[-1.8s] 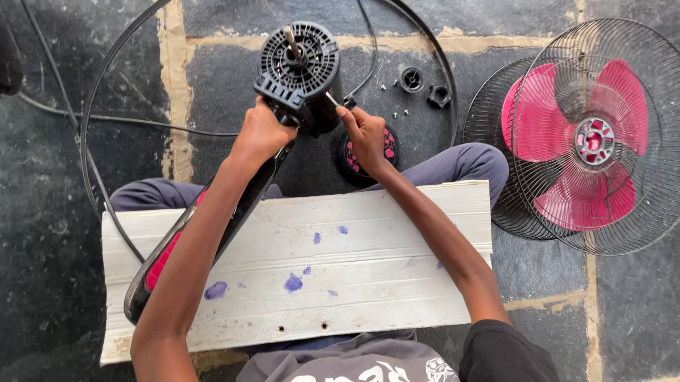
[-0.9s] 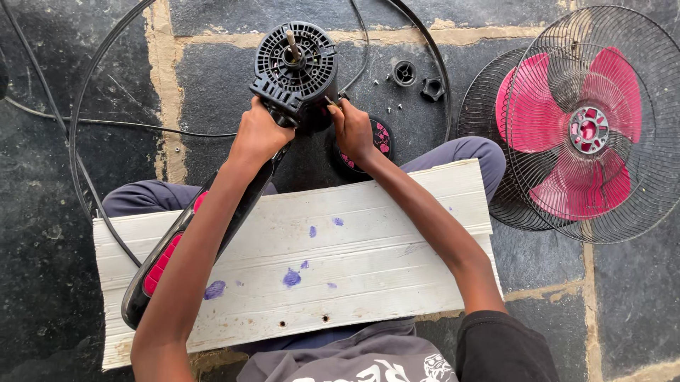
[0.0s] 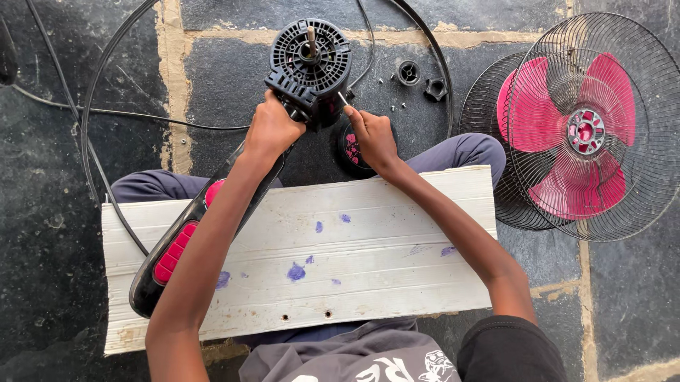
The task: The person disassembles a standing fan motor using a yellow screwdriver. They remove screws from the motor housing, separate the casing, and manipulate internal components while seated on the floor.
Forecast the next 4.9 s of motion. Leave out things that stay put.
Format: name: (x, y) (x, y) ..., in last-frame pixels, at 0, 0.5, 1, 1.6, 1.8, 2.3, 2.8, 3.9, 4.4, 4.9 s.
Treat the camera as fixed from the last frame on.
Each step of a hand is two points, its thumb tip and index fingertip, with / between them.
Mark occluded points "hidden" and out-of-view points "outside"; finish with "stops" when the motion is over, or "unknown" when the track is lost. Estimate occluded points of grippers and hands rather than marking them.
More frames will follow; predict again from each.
black fan motor with pink-buttoned control column: (304, 79) (306, 82) (314, 89) (319, 89) stops
yellow screwdriver: (351, 109) (364, 114) (399, 72) (390, 75) (402, 76) (403, 73) (402, 82) (397, 81) (390, 83) (400, 72)
left hand: (301, 123)/(274, 98) (299, 125)/(263, 90) (304, 133)/(280, 102) (311, 133)/(285, 105) (312, 131)/(287, 106) (313, 132)/(289, 108) (311, 135)/(288, 109) (310, 131)/(288, 102) stops
right hand: (350, 110)/(357, 131) (357, 113)/(377, 131) (392, 72)/(408, 92) (379, 74)/(404, 87) (385, 81)/(416, 90) (385, 75)/(421, 79) (385, 84)/(416, 92) (384, 82)/(417, 101) (379, 80)/(403, 104) (381, 80)/(419, 84)

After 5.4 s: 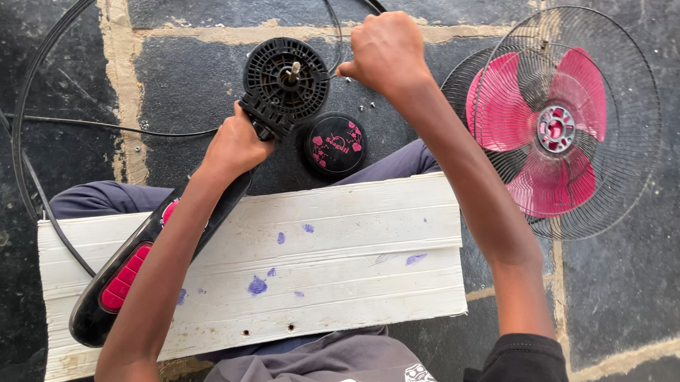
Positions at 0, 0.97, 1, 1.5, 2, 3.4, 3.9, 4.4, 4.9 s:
black fan motor with pink-buttoned control column: (279, 95) (288, 97) (287, 97) (280, 83) (276, 81) (288, 95) (275, 102) (278, 103) (278, 81)
yellow screwdriver: (348, 70) (376, 46) (369, 52) (347, 59) (361, 70) (341, 66) (337, 86) (342, 84) (348, 67)
left hand: (268, 139)/(246, 114) (280, 144)/(256, 110) (281, 145)/(256, 109) (275, 136)/(254, 90) (269, 135)/(252, 87) (275, 141)/(251, 111) (252, 141)/(241, 115) (231, 141)/(178, 143) (238, 125)/(204, 163)
right hand: (336, 75)/(379, 58) (378, 48)/(370, 71) (373, 51)/(363, 71) (356, 62)/(343, 54) (371, 72)/(360, 66) (337, 74)/(344, 86) (333, 92)/(336, 109) (336, 89)/(339, 104) (343, 73)/(339, 89)

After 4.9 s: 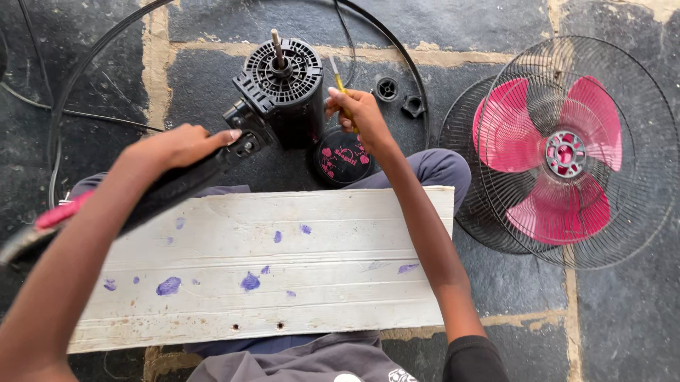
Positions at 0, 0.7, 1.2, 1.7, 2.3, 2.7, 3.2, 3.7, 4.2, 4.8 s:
black fan motor with pink-buttoned control column: (276, 95) (281, 107) (290, 105) stops
yellow screwdriver: (341, 86) (351, 72) (362, 96) (369, 107) (370, 107) (368, 108) (368, 108) (367, 109) stops
left hand: (234, 133)/(201, 167) (243, 149)/(210, 119) (307, 141)/(272, 65) (309, 139)/(272, 65) (308, 140)/(272, 64) (306, 139)/(272, 65) (307, 140)/(273, 65) (307, 139)/(272, 66) (307, 140)/(272, 66) (303, 136)/(270, 67)
right hand: (335, 90)/(332, 105) (350, 78)/(344, 94) (364, 104)/(360, 97) (369, 114)/(367, 106) (368, 115)/(368, 106) (368, 116)/(367, 106) stops

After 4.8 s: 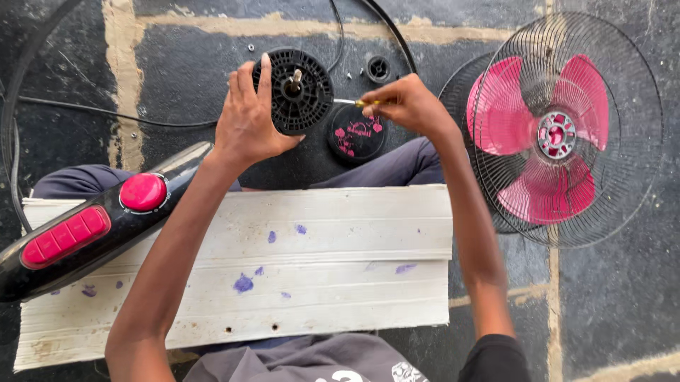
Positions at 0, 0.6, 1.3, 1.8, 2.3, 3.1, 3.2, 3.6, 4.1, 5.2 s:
black fan motor with pink-buttoned control column: (288, 102) (289, 103) (288, 104) (291, 107) (291, 107) (286, 98) (287, 99) (277, 97) (306, 105) (294, 106)
yellow screwdriver: (364, 103) (363, 99) (335, 77) hidden hidden (356, 85) (357, 86) (363, 91) (372, 99) (391, 100)
left hand: (301, 134)/(262, 60) (304, 133)/(264, 65) (302, 132)/(265, 64) (278, 87)/(249, 55) (303, 55)/(324, 22) (358, 91)/(359, 64) (358, 89)/(353, 61) (345, 86)/(352, 70) (310, 91)/(307, 75) (311, 103)/(274, 59)
right hand: (371, 112)/(364, 101) (362, 100)/(364, 98) (363, 95)/(363, 91) (359, 89)/(356, 80) (338, 75)/(336, 67) (342, 67)/(351, 57) (351, 79)/(356, 71) (352, 45)/(364, 54) (383, 59)/(378, 71) (434, 77)/(418, 87)

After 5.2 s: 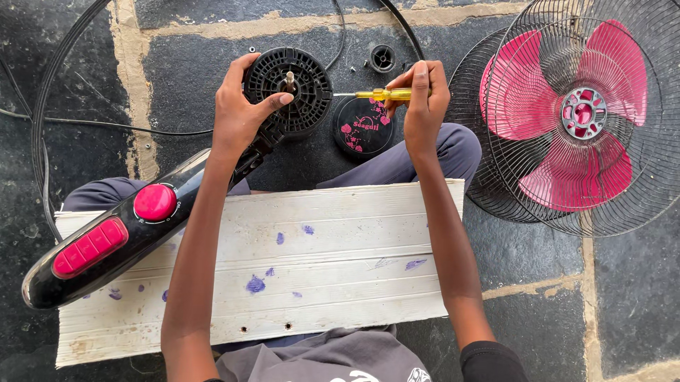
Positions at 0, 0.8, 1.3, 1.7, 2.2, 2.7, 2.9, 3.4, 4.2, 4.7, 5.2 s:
black fan motor with pink-buttoned control column: (280, 106) (278, 108) (280, 101) (314, 116) (288, 103) (286, 107) (285, 105) (285, 103) (293, 108) stops
yellow screwdriver: (380, 94) (376, 99) (353, 86) (357, 90) (363, 92) (359, 91) (358, 91) (353, 89) (359, 90) (369, 96) (428, 70)
left hand: (295, 102)/(258, 58) (295, 105)/(252, 57) (295, 101)/(256, 59) (312, 87)/(310, 61) (332, 92)/(330, 75) (331, 96)/(337, 80) (330, 96)/(337, 80) (323, 102)/(334, 79) (235, 31)/(244, 25) (127, 113)/(127, 110) (141, 120)/(130, 114)
right hand: (425, 68)/(409, 79) (384, 86)/(382, 94) (346, 60)/(356, 78) (353, 66)/(366, 86) (355, 71)/(369, 92) (353, 72)/(369, 91) (351, 72)/(367, 90) (346, 71)/(361, 89) (356, 60)/(364, 83) (362, 69)/(371, 89) (436, 45)/(442, 71)

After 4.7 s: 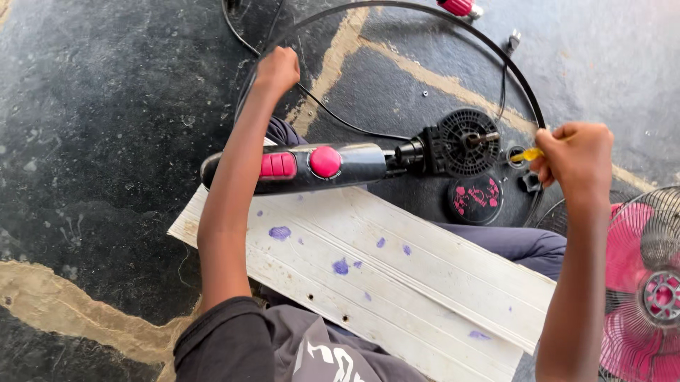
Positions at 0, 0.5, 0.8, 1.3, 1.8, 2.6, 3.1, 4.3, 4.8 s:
black fan motor with pink-buttoned control column: (455, 145) (455, 145) (455, 145) (455, 145) (456, 132) (455, 131) (449, 140) (462, 142) (459, 138)
yellow screwdriver: (530, 155) (586, 160) (540, 165) (553, 151) (536, 149) (536, 144) (488, 98) (487, 95) (469, 98)
left hand: (293, 72)/(293, 70) (306, 82)/(299, 74) (310, 78)/(304, 74) (407, 93)/(408, 65) (437, 165)/(425, 105) (443, 161)/(420, 119) (446, 174)/(421, 123) (447, 172)/(426, 120) (445, 166)/(428, 122)
right hand: (539, 133)/(535, 151) (605, 146)/(597, 166) (552, 160)/(549, 160) (548, 157)/(565, 146) (534, 158)/(547, 148) (537, 150)/(549, 141) (479, 129)/(501, 124) (492, 132)/(520, 113) (497, 124)/(500, 116)

